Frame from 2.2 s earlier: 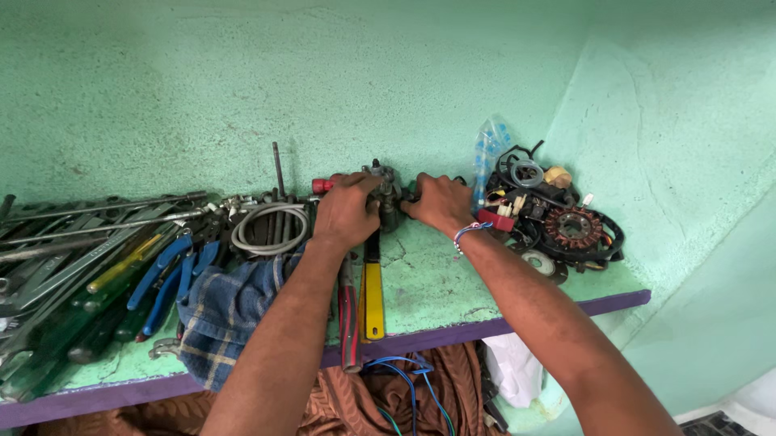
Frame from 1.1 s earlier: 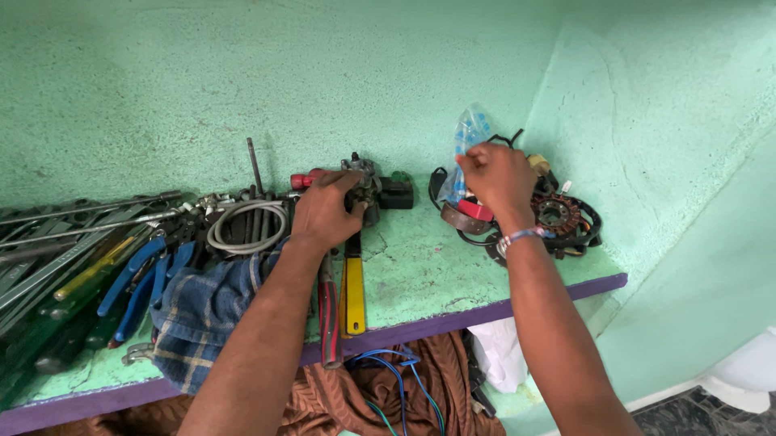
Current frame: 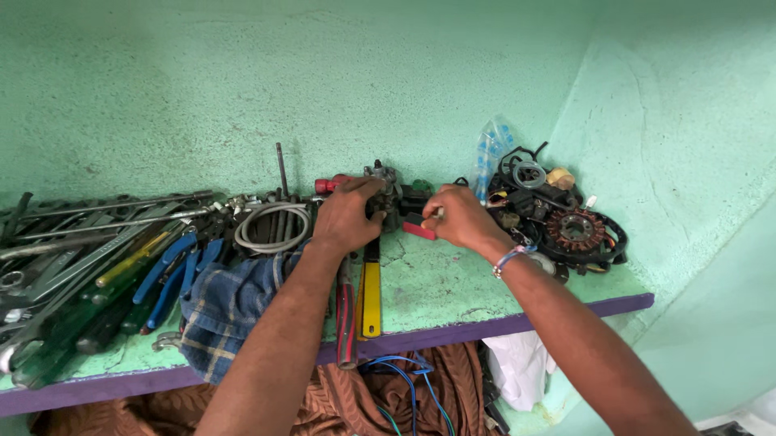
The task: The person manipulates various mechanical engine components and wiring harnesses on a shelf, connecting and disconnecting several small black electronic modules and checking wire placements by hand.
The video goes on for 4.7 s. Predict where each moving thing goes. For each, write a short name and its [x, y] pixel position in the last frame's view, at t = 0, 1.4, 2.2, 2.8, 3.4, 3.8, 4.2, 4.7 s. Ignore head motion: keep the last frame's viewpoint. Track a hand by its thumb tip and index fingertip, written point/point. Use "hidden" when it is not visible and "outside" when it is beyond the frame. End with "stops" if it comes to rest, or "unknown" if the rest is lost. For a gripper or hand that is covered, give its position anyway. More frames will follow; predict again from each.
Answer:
curved brown brake shoe: [483, 231] [483, 231] [470, 198] [394, 223] [369, 245] [367, 243] [373, 242] [376, 243]
left hand: [380, 215]/[382, 181] [382, 215]/[386, 181] [379, 214]/[380, 178] [353, 202]/[365, 192] [353, 203]/[360, 193] [355, 204]/[362, 196] [356, 204]/[366, 197] [358, 204]/[371, 192]
right hand: [425, 227]/[426, 218] [509, 184]/[514, 175] [485, 184]/[487, 189] [399, 234]/[412, 224] [377, 238]/[378, 221] [387, 238]/[378, 232] [385, 239]/[380, 230] [389, 232]/[385, 224]

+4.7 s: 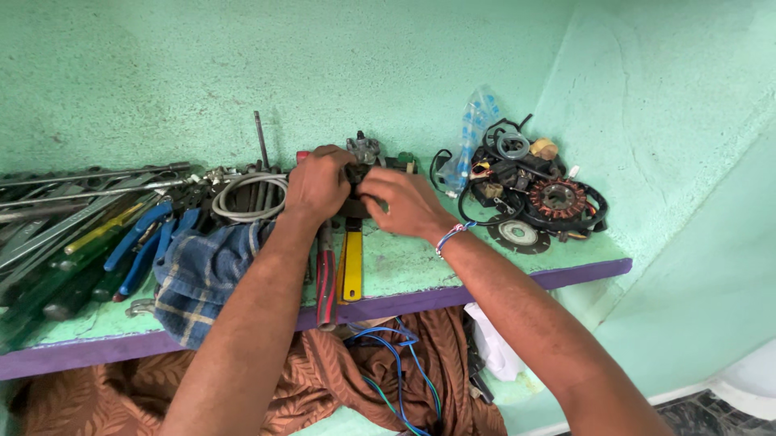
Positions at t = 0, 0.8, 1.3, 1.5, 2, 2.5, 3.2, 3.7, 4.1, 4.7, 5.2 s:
clear plastic packet with blue print: [473, 137] [466, 112] [383, 127] [360, 151] [341, 146] [378, 108] [351, 118] [339, 118] [331, 131] [340, 127] [344, 112]
left hand: [338, 174]/[350, 161] [338, 172]/[353, 155] [372, 161]/[366, 137] [367, 151]/[361, 133] [344, 133]/[337, 134] [307, 137]/[305, 141] [326, 161]/[325, 149] [334, 161]/[330, 149] [340, 180]/[332, 159] [335, 181]/[335, 157] [349, 170]/[355, 146]
right hand: [369, 201]/[365, 192] [428, 165]/[452, 151] [399, 167]/[394, 152] [387, 186]/[381, 168] [368, 185]/[370, 168] [375, 133]/[400, 88] [340, 133]/[366, 111] [339, 146]/[342, 152] [348, 128]/[339, 97] [343, 140]/[346, 104] [364, 120]/[365, 102]

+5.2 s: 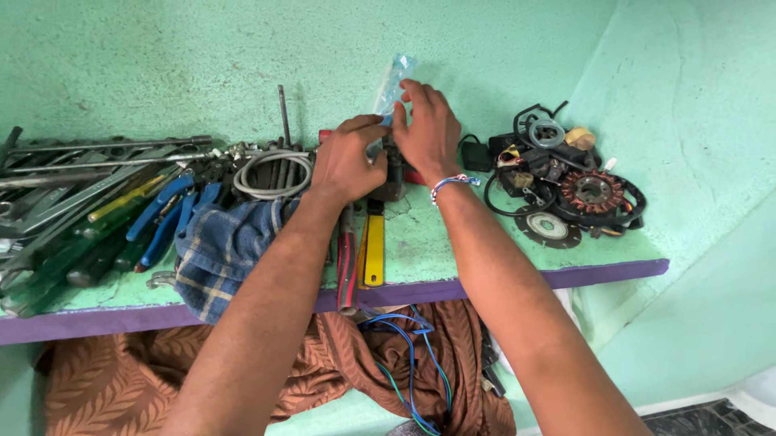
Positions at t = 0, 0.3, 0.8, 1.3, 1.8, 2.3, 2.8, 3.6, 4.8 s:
black box module with wire and white plug: [477, 156] [477, 159] [477, 162] [472, 157] [446, 83] [404, 105] [413, 110] [414, 110] [355, 88]
left hand: [381, 156]/[388, 131] [382, 153]/[385, 135] [383, 148]/[383, 129] [382, 147]/[382, 130] [387, 118]/[369, 93] [382, 126]/[375, 94] [380, 124]/[384, 102] [395, 142]/[390, 140] [349, 93]/[340, 92]
right hand: [399, 104]/[402, 85] [441, 85]/[437, 77] [465, 162]/[486, 156] [466, 157]/[490, 133] [452, 106]/[468, 72] [416, 128]/[416, 96] [411, 134]/[421, 86] [405, 133]/[425, 92] [407, 140]/[404, 132]

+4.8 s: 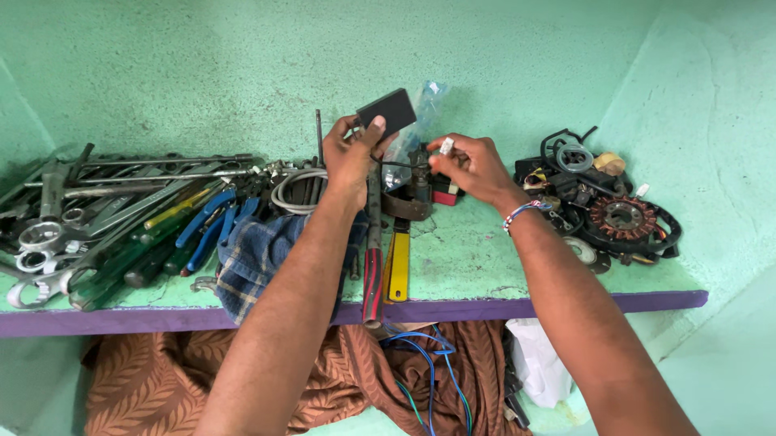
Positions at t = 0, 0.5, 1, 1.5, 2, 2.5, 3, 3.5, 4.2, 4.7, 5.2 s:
black box module with wire and white plug: [387, 114] [427, 156] [417, 148] [421, 164] [454, 218] [440, 220] stops
small coil of clear tubing: [575, 157] [575, 157] [575, 157] [575, 157] [575, 157] [575, 157] [575, 157] [575, 157] [575, 157] [567, 159] [555, 123]
left hand: [381, 118]/[373, 117] [420, 152]/[415, 144] [408, 141]/[407, 141] [397, 127]/[386, 159] [439, 173]/[418, 186] [440, 192]/[421, 191] [434, 182]/[421, 182] [435, 168]/[426, 167] [440, 149]/[436, 144] [437, 146]/[434, 146] [432, 144]/[426, 142]
right hand: [434, 162]/[431, 154] [449, 134]/[447, 141] [419, 170]/[439, 110] [430, 181]/[428, 144] [476, 224]/[450, 196] [465, 224]/[461, 208] [455, 177]/[466, 181] [482, 174]/[477, 166] [505, 135]/[500, 130] [576, 152]/[587, 147] [555, 117]/[565, 105]

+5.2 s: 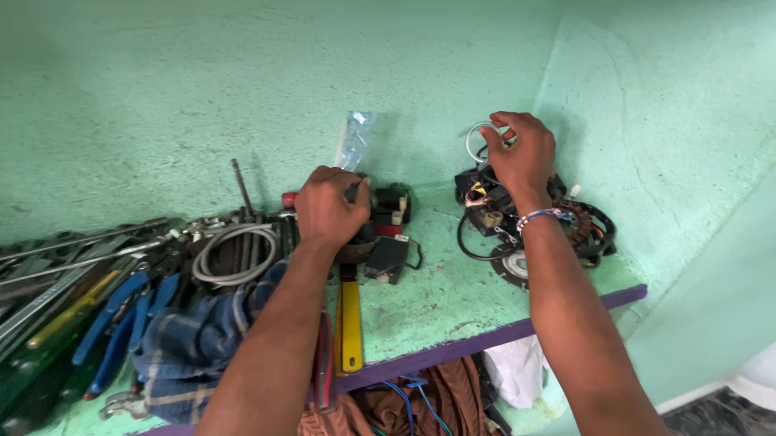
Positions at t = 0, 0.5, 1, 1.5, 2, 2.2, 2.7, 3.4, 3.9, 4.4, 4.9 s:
small coil of clear tubing: [485, 142] [393, 188] [315, 178] [294, 220] stops
yellowish fuel filter with black hose: [542, 170] [542, 170] [542, 170] [542, 170] [542, 170] [542, 170] [543, 161] [544, 148] [493, 134] [435, 191] [431, 197]
left hand: [363, 182]/[357, 181] [390, 188]/[381, 151] [299, 162]/[307, 155] [290, 193]/[293, 189] [315, 191]/[300, 180] [365, 185]/[355, 171] [384, 203]/[377, 196] [387, 207]/[380, 201] [392, 205]/[384, 191] [379, 201]/[372, 160] [378, 201]/[381, 185]
right hand: [484, 133]/[492, 119] [398, 178]/[391, 158] [397, 176]/[394, 158] [395, 181]/[394, 170] [396, 188]/[394, 181] [436, 166]/[439, 161] [518, 153]/[535, 149] [535, 154]/[552, 140] [507, 127]/[498, 117] [434, 210]/[427, 179] [431, 211]/[426, 191]

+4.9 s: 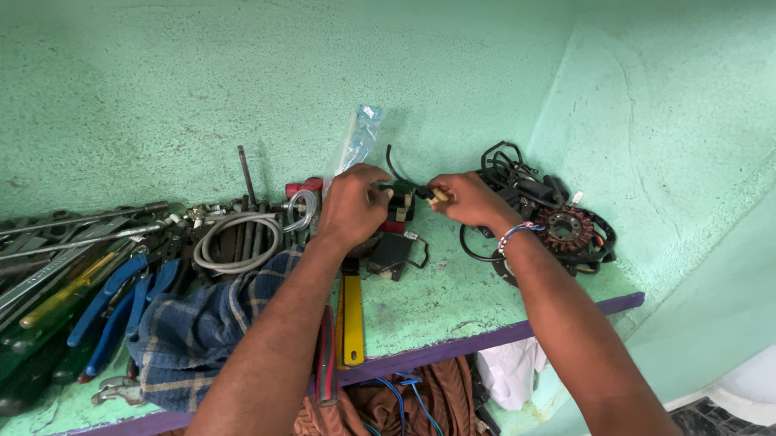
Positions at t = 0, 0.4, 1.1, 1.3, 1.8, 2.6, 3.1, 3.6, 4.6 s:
yellowish fuel filter with black hose: [435, 195] [429, 199] [422, 189] [422, 188] [425, 190] [418, 186] stops
left hand: [383, 195]/[386, 180] [386, 200]/[386, 190] [384, 200]/[385, 192] [371, 185]/[375, 177] [372, 185]/[373, 176] [370, 186]/[374, 176] [369, 185]/[374, 176] [388, 180]/[380, 180] [387, 188]/[381, 186]
right hand: [432, 209]/[428, 189] [426, 214]/[419, 194] [433, 190]/[424, 177] [431, 186]/[426, 179] [432, 183]/[432, 177] [425, 205]/[415, 175] [429, 201]/[415, 176] [458, 175]/[454, 166] [517, 196]/[532, 183]

